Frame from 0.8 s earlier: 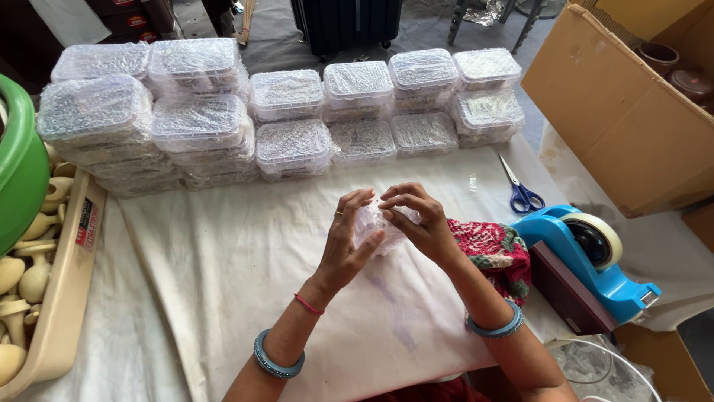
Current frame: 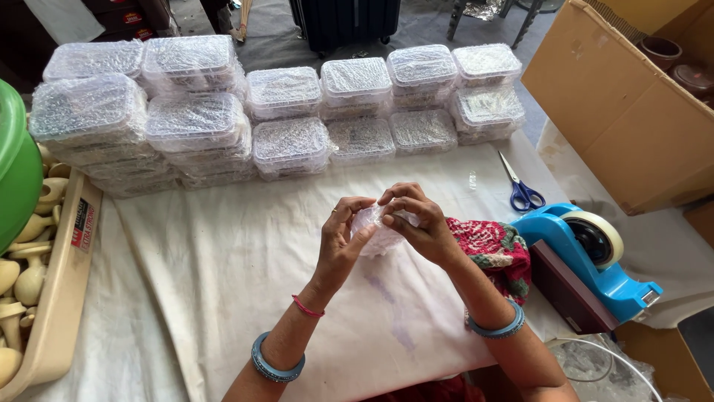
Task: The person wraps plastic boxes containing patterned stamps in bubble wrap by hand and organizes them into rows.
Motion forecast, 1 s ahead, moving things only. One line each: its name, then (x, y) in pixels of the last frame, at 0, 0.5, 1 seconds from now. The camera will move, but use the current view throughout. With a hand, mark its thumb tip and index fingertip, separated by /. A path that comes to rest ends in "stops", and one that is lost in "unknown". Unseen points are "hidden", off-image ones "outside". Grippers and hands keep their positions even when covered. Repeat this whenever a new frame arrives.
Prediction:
left hand: (373, 228)/(375, 203) (376, 224)/(376, 216) (378, 233)/(380, 222)
right hand: (384, 220)/(386, 218) (394, 213)/(397, 187) (389, 220)/(397, 207)

